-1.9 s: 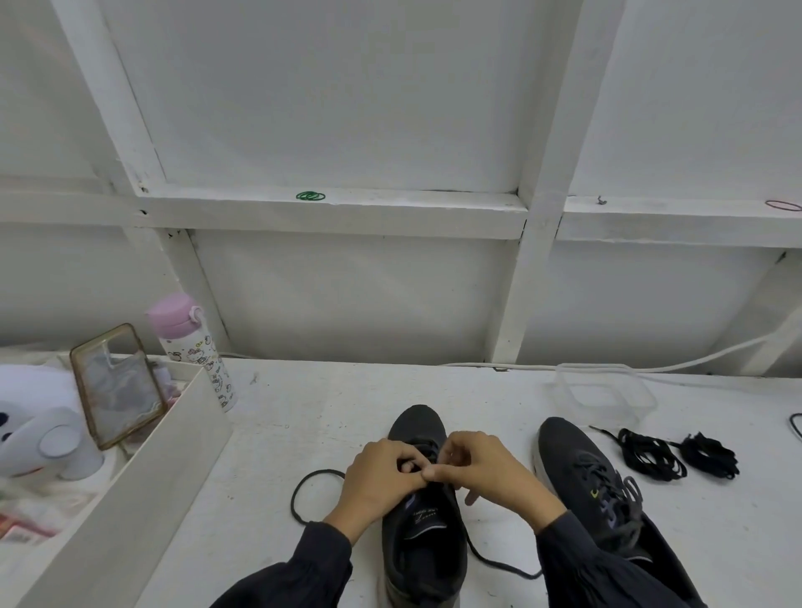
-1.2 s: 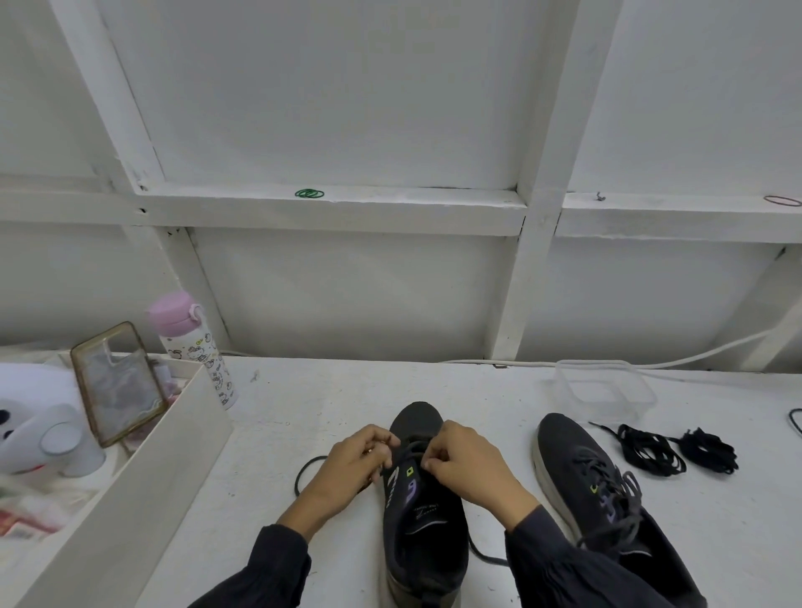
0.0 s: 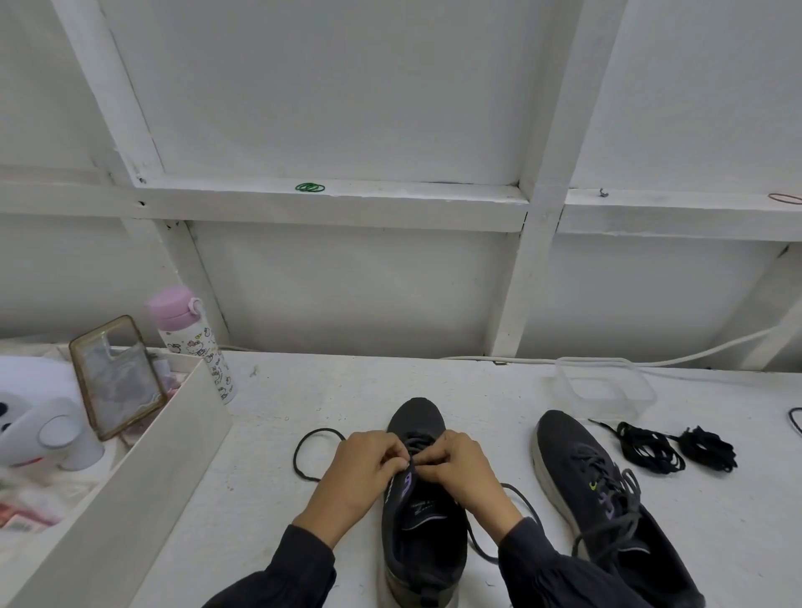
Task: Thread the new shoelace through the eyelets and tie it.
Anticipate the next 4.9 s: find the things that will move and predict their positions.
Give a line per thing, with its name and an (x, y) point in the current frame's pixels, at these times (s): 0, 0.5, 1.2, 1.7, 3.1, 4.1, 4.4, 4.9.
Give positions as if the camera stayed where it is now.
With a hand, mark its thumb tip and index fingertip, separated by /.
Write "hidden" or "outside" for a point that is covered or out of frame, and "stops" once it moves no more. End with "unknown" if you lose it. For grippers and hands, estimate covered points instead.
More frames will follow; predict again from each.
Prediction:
black shoelace: (412, 456) (414, 456) (416, 453) (421, 456) (422, 429) (426, 436) (424, 410) (415, 403)
left hand: (406, 457)/(411, 462) (422, 462)/(420, 447) (424, 457)/(427, 461) (450, 470)/(441, 427) (451, 459)/(443, 435) (453, 467)/(444, 440) (455, 470)/(444, 441) (462, 472)/(441, 419)
right hand: (407, 473)/(396, 470) (425, 453)/(407, 452) (415, 454)/(410, 439) (421, 453)/(418, 447) (413, 425)/(416, 423) (410, 419)/(434, 439) (412, 389)/(435, 397) (396, 379)/(406, 392)

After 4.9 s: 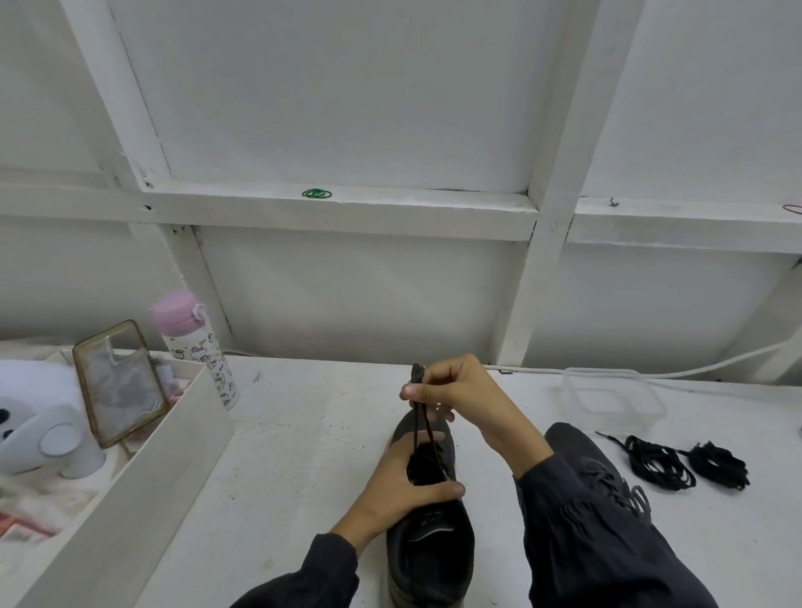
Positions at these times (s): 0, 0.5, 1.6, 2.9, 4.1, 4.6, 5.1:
black shoelace: (421, 416) (422, 409) (423, 470) (428, 473) (433, 473) (416, 473) (418, 475)
left hand: (467, 488)/(447, 431) (464, 490)/(436, 430) (311, 498)/(316, 452) (420, 454)/(419, 462) (419, 469)/(421, 473) (388, 454)/(407, 454) (398, 477)/(410, 463)
right hand: (402, 391)/(411, 404) (409, 375)/(412, 386) (530, 497)/(494, 466) (456, 492)/(457, 496) (455, 479)/(444, 470) (423, 476)/(447, 488) (399, 489)/(402, 478)

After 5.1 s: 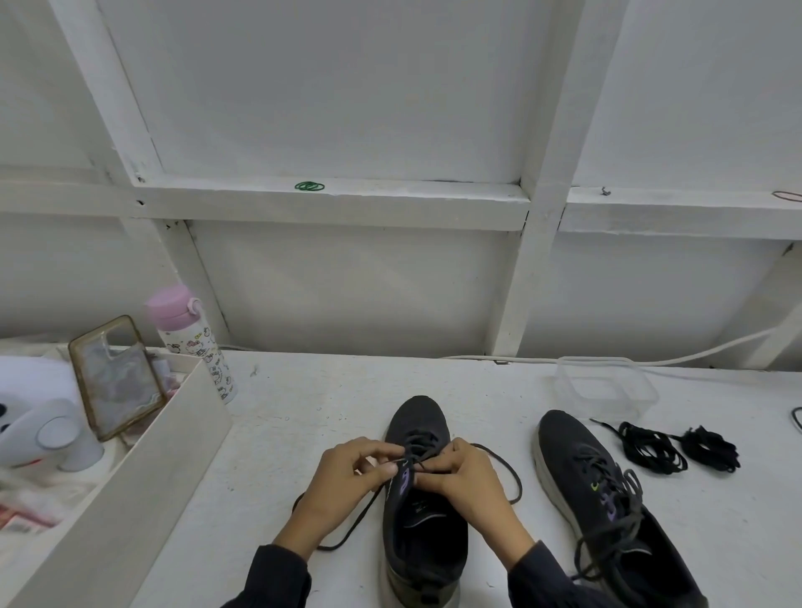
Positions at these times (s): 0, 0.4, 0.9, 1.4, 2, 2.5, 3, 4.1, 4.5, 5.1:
black shoelace: (414, 463) (412, 464) (413, 465) (414, 464) (418, 463) (427, 455) (421, 453) (427, 436) (424, 417) (432, 428)
left hand: (395, 465)/(406, 451) (396, 471)/(401, 473) (399, 469)/(406, 476) (406, 466)/(411, 466) (424, 479)/(422, 464) (424, 472)/(422, 466) (424, 464)/(432, 459) (460, 479)/(450, 452) stops
right hand: (395, 477)/(398, 466) (399, 473)/(401, 463) (402, 474)/(403, 464) (405, 475)/(406, 467) (413, 472)/(419, 473) (436, 453)/(432, 465) (420, 453)/(415, 441) (412, 410)/(415, 405) (422, 355)/(423, 339) (417, 433)/(426, 439)

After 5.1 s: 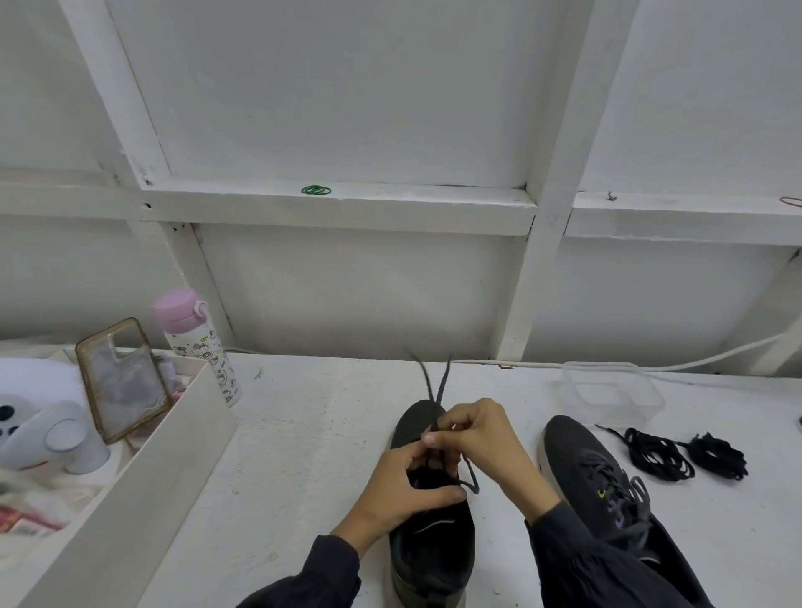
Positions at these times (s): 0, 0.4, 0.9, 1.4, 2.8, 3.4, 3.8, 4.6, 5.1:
black shoelace: (437, 432) (448, 363) (431, 422) (427, 429) (440, 410) (445, 398) (442, 409) (425, 471) (430, 475)
left hand: (464, 485)/(456, 462) (465, 491)/(457, 465) (462, 488)/(453, 455) (470, 481)/(451, 435) (440, 445)/(446, 437) (442, 429)/(438, 429) (434, 421)/(429, 412) (332, 442)/(335, 440) (355, 436)/(350, 421)
right hand: (422, 438)/(432, 444) (445, 318)/(452, 331) (430, 405)/(453, 434) (421, 430)/(429, 433) (442, 415)/(428, 384) (448, 400)/(448, 356) (423, 422)/(433, 366) (496, 427)/(488, 434) (524, 428)/(518, 426)

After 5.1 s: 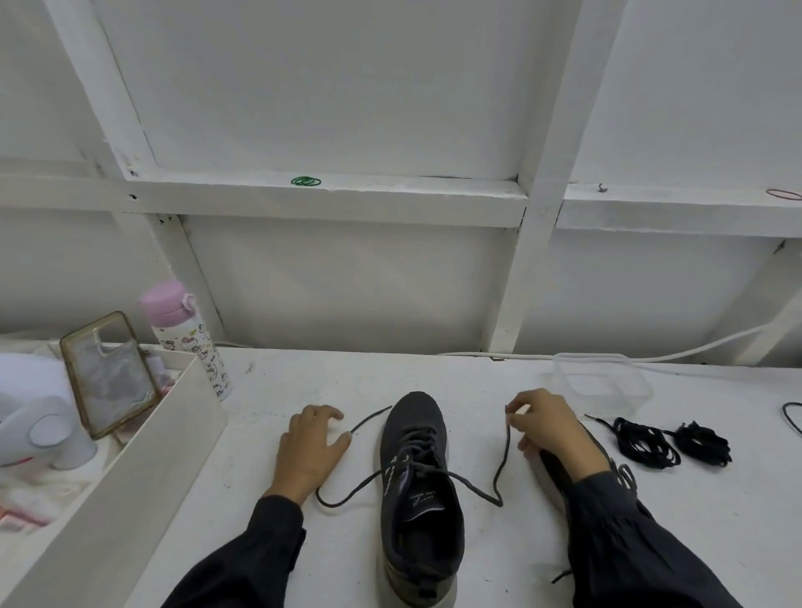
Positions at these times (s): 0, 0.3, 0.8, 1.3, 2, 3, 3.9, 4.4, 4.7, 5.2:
black shoelace: (422, 466) (423, 468) (427, 473) (443, 494) (445, 471) (443, 466) (436, 462) (438, 473) (432, 470) (422, 457)
left hand: (347, 428)/(342, 414) (361, 428)/(374, 408) (366, 420)/(387, 421) (435, 486)/(437, 468) (450, 465)/(430, 460) (438, 470)/(425, 456) (440, 467)/(428, 457) (440, 489)/(437, 463) (440, 482)/(440, 455) (409, 453)/(401, 435)
right hand: (515, 419)/(509, 417) (515, 424)/(507, 429) (465, 462)/(456, 461) (471, 527)/(457, 538) (467, 476)/(462, 478) (455, 482)/(459, 485) (445, 470)/(453, 475) (451, 482)/(450, 489) (435, 482)/(442, 471) (428, 490)/(433, 486)

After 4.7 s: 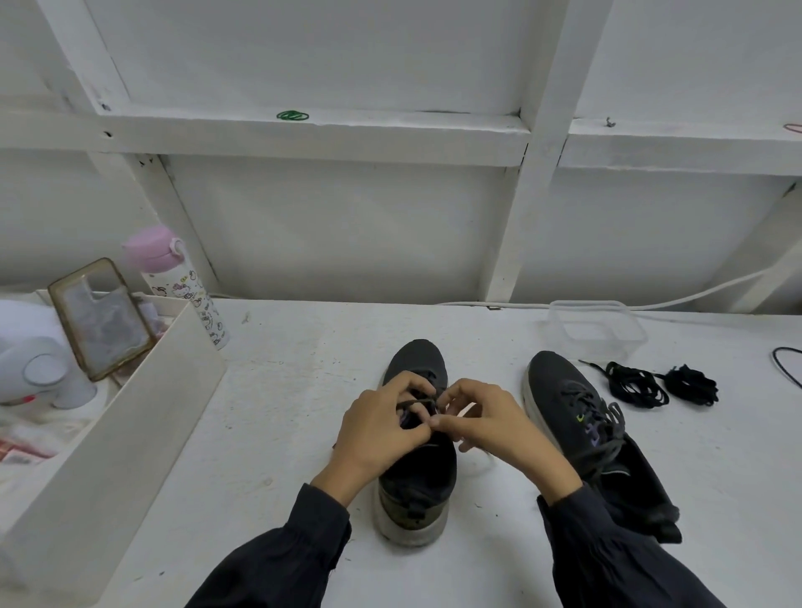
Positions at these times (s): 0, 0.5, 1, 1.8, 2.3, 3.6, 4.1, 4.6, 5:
black shoelace: (427, 407) (417, 395) (405, 401) (406, 404) (407, 402) (414, 405) (415, 403) stops
left hand: (434, 418)/(435, 392) (405, 391)/(397, 375) (381, 408)/(395, 389) (393, 420)/(395, 425) (395, 418)/(393, 423) (407, 417)/(417, 408) (407, 430)/(409, 405) (420, 412)/(417, 402) (417, 392)/(425, 395)
right hand: (430, 418)/(437, 409) (423, 426)/(428, 421) (404, 409)/(407, 425) (407, 413)/(404, 424) (405, 413)/(404, 425) (408, 423)/(412, 430) (429, 404)/(430, 410) (427, 386)/(424, 388) (420, 389)/(418, 386)

